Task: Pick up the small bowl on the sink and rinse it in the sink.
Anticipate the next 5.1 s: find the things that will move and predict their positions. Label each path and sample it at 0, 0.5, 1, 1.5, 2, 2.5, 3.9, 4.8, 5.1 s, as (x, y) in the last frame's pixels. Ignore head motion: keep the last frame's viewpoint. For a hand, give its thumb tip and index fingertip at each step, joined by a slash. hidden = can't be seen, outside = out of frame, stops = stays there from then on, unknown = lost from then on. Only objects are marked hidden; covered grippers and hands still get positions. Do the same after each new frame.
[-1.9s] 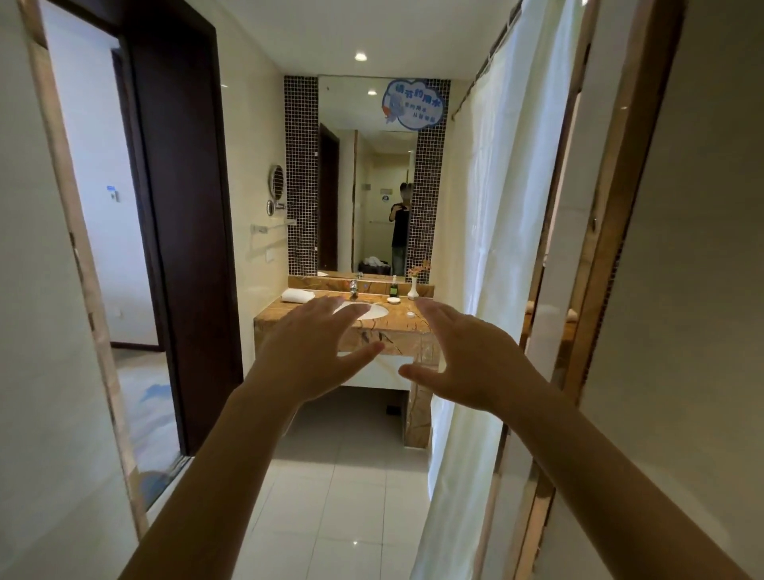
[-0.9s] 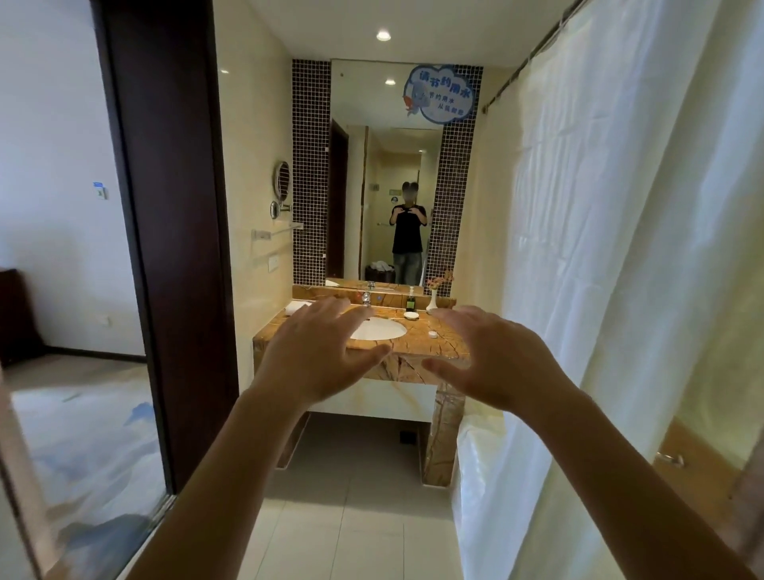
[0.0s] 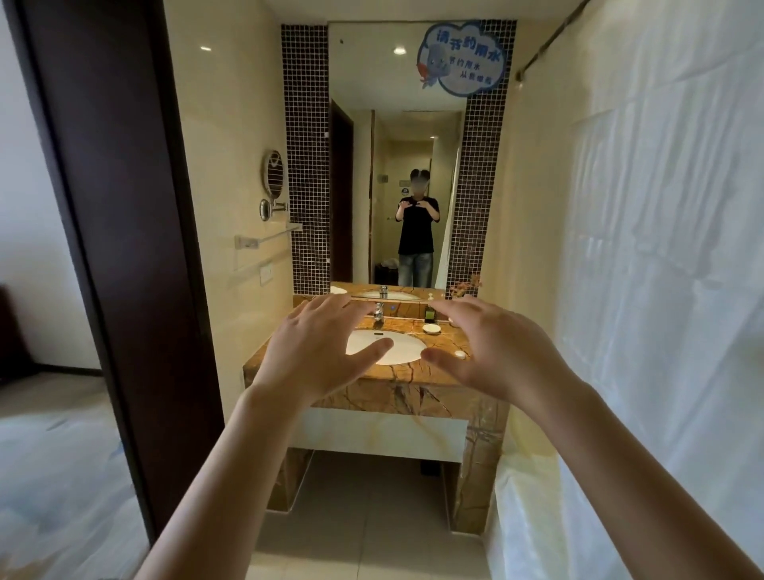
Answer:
left hand: (390, 339)/(373, 300) (373, 283)/(366, 258) (383, 265)/(377, 249) (390, 252)/(385, 241) (390, 241)/(386, 230) (391, 235)/(389, 225) (389, 231)/(389, 225) (421, 309)/(421, 307) (424, 322)/(424, 319)
right hand: (417, 348)/(429, 292) (388, 291)/(406, 259) (391, 271)/(405, 251) (400, 252)/(411, 236) (397, 242)/(405, 229) (397, 232)/(404, 223) (393, 230)/(400, 224) (429, 310)/(435, 307) (429, 323)/(436, 323)

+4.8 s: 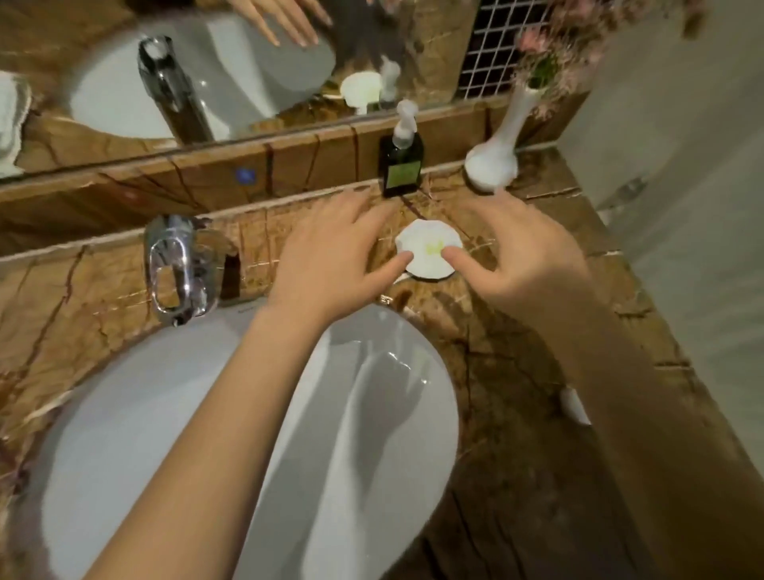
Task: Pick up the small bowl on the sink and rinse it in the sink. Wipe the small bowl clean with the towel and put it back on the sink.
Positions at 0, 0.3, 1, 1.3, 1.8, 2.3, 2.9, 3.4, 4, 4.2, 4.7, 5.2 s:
small white bowl: (429, 249) (429, 249) (427, 250) (395, 275) (273, 368) (211, 395) (94, 409) (54, 386) (24, 398) outside outside outside
left hand: (407, 250)/(391, 201) (414, 270)/(400, 230) (389, 294)/(373, 255) (334, 337)/(317, 293) (200, 443)/(183, 400) (146, 483)/(134, 440) outside outside outside outside outside outside
right hand: (447, 247)/(463, 204) (436, 274)/(451, 240) (454, 265)/(448, 256) (427, 285)/(420, 277) (304, 365)/(304, 355) (251, 386)/(251, 384) (140, 402)/(131, 399) (96, 389)/(84, 377) (66, 400)/(63, 391) (21, 417)/(12, 418) (0, 424)/outside (14, 389)/outside

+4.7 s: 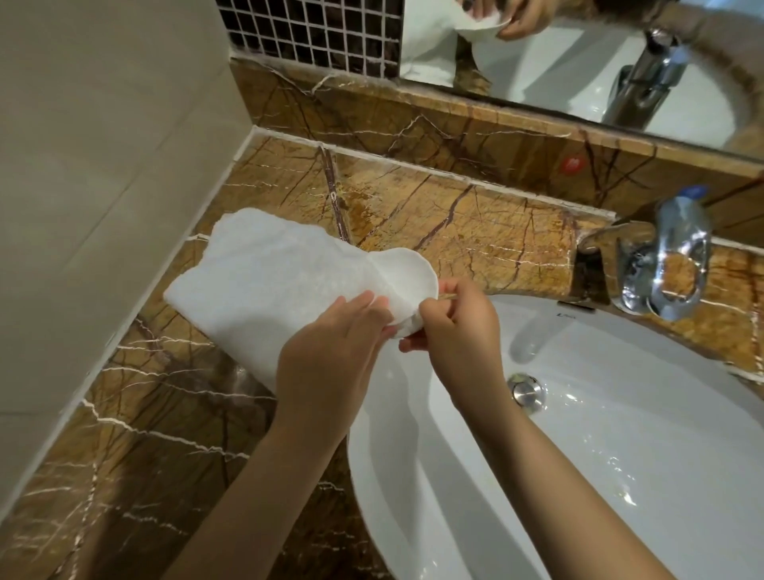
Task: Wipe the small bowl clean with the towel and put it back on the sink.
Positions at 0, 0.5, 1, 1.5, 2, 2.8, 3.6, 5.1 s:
small white bowl: (405, 281) (401, 266) (368, 262) (349, 253) (323, 278) (317, 267) (290, 285) (310, 260)
white hand towel: (281, 291) (279, 295) (262, 304) (269, 306) (359, 332) (311, 314) (347, 342) (355, 339)
left hand: (391, 326)/(378, 308) (389, 325)/(389, 314) (330, 258)/(350, 270) (324, 269)/(327, 259) (362, 309)/(329, 315) (298, 281)/(324, 286) (255, 273)/(279, 277) (282, 259)/(301, 241)
right hand: (428, 312)/(421, 294) (438, 285)/(426, 270) (411, 255)/(389, 254) (301, 370)/(333, 300) (395, 293)/(382, 268) (344, 334)/(326, 319) (362, 312)/(324, 293) (355, 250)/(343, 207)

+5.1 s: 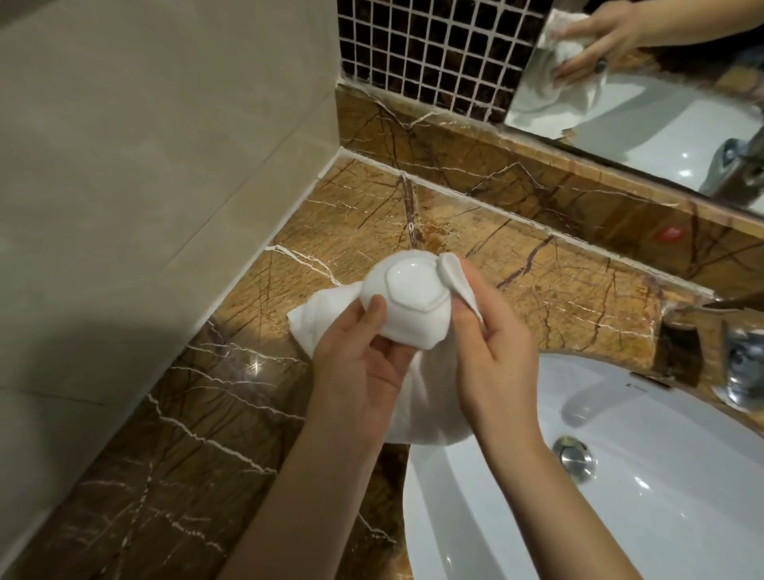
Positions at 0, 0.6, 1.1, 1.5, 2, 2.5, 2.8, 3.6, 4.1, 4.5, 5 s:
small white bowl: (408, 299) (405, 318) (403, 302) (411, 314) (424, 256) (446, 300) (441, 308) (395, 276) (488, 282) outside outside
white hand towel: (403, 371) (393, 382) (404, 379) (405, 383) (394, 359) (412, 386) (408, 386) (322, 324) (346, 322) stops
left hand: (385, 295)/(399, 277) (372, 299)/(394, 294) (411, 315)/(414, 287) (376, 294)/(410, 293) (430, 280)/(438, 289) (445, 354)/(469, 307) (415, 309)/(420, 304) (367, 285)/(375, 270) (449, 290)/(458, 280) outside outside
right hand: (456, 297)/(451, 251) (450, 301)/(425, 272) (451, 319)/(441, 272) (458, 314)/(434, 273) (450, 324)/(417, 327) (472, 310)/(468, 314) (472, 315)/(455, 312) (359, 340)/(383, 309) (554, 299)/(532, 322) outside outside

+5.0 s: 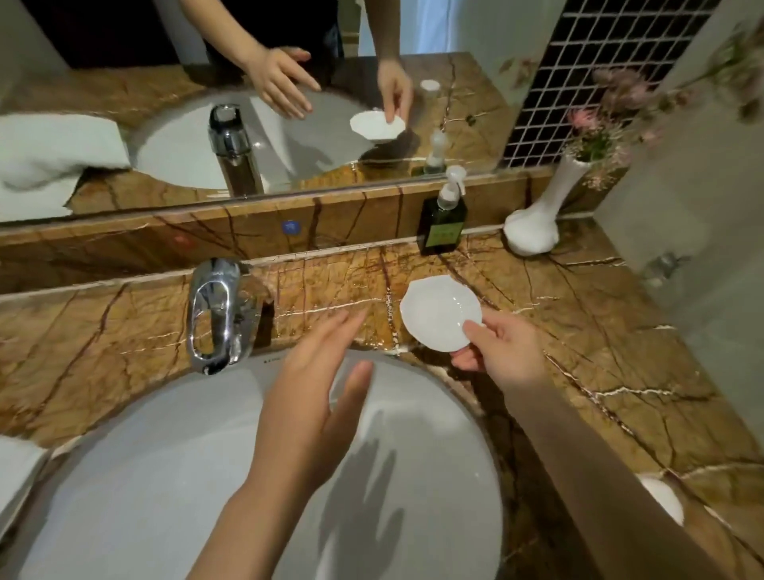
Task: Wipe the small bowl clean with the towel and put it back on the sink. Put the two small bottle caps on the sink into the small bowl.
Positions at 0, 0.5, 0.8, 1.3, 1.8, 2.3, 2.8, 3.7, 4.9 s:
small white bowl: (441, 313) (411, 298) (410, 298) stops
small white bottle cap: (660, 500) (660, 500) (660, 500) (660, 500) (660, 500) (660, 500) (665, 513) (573, 451) (416, 292)
small white bottle cap: hidden hidden hidden hidden hidden hidden hidden (640, 512) (506, 315)
left hand: (368, 356)/(367, 304) (372, 336)/(371, 295) (367, 337)/(366, 296) (305, 337)/(308, 285) (379, 407)/(383, 330) (748, 569)/(713, 491) (671, 537)/(674, 483) (583, 478)/(595, 429) (430, 302)/(410, 286)
right hand: (471, 323)/(457, 311) (437, 306)/(429, 294) (436, 307)/(429, 285) (368, 317)/(387, 259) (459, 414)/(503, 334) outside (730, 569)/(758, 521) (625, 507)/(632, 476) (494, 312)/(495, 287)

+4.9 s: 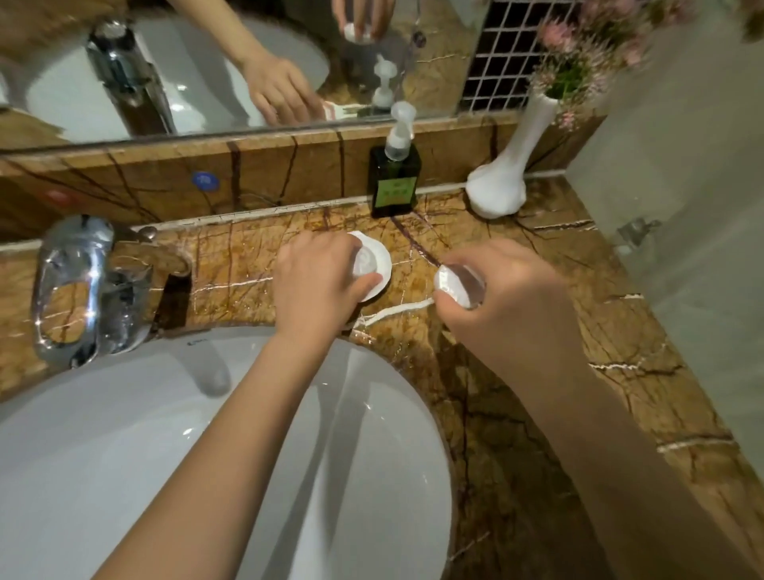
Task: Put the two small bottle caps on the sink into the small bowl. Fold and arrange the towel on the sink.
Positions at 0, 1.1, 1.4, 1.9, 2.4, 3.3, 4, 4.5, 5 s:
small white bottle cap: (455, 286) (341, 267) (337, 262) (337, 262) hidden hidden hidden hidden hidden
left hand: (377, 272)/(355, 254) (273, 260)/(275, 243) (297, 203)/(289, 179) (257, 97)/(238, 35) outside outside outside outside outside
right hand: (444, 283)/(446, 253) (338, 273)/(338, 246) (345, 218)/(360, 150) (381, 144)/(430, 43) outside outside outside outside outside

